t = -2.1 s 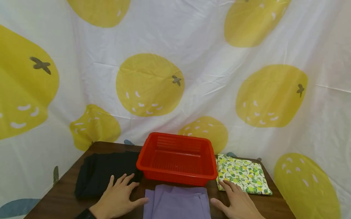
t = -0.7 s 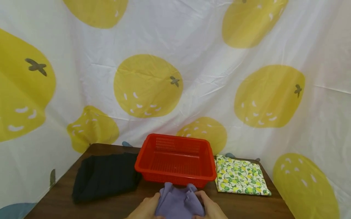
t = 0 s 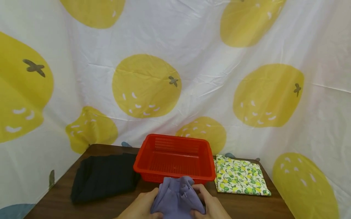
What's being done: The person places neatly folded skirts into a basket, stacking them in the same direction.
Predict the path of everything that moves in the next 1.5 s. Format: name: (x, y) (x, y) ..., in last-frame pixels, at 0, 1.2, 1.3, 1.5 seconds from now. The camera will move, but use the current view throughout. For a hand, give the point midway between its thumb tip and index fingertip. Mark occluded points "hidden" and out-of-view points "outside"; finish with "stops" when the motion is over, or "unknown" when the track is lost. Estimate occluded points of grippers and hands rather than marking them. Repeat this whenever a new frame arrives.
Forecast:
folded purple skirt: (178, 200) (179, 155) (179, 152) (179, 149)
left hand: (162, 199) (165, 145) (165, 142) (165, 139)
right hand: (185, 193) (190, 140) stops

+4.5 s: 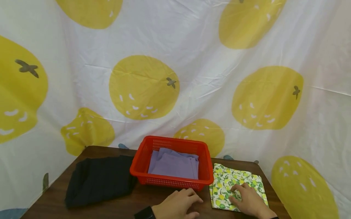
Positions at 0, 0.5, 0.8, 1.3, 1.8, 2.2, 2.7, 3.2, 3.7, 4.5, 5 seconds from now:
folded lemon-print skirt: (237, 188) (235, 198) (234, 203) (225, 208) (199, 209) (187, 206) (181, 207) (183, 207) (183, 208) (179, 207) (180, 206)
left hand: (196, 202) (209, 210) (208, 216) outside outside (161, 218) (155, 211) (150, 207) (156, 207) (162, 203) (164, 201)
right hand: (222, 189) (224, 193) (224, 199) (214, 208) unknown

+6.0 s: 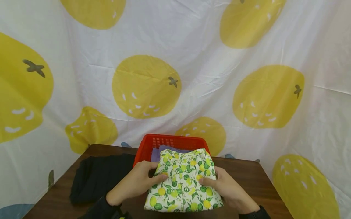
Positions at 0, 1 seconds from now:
folded lemon-print skirt: (184, 181) (177, 153)
left hand: (162, 174) (163, 146)
right hand: (192, 169) (184, 144)

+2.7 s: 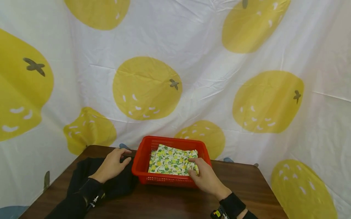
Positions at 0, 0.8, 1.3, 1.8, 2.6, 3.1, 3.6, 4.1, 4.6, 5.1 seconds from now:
folded black skirt: (101, 179) (105, 183) (104, 194) (112, 202) (149, 208) (169, 210) (178, 211) stops
left hand: (132, 153) (121, 172) (118, 184) (122, 196) (147, 203) (153, 204) (159, 208) (159, 206) (151, 199) (148, 205)
right hand: (184, 161) (166, 169) (153, 176) (134, 198) (160, 204) (182, 201) (191, 202) (191, 202) (200, 191) (207, 196)

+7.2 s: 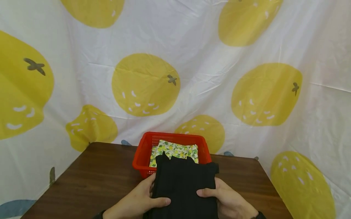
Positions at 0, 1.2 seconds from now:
folded black skirt: (185, 189) (177, 149)
left hand: (167, 178) (162, 142)
right hand: (190, 179) (183, 140)

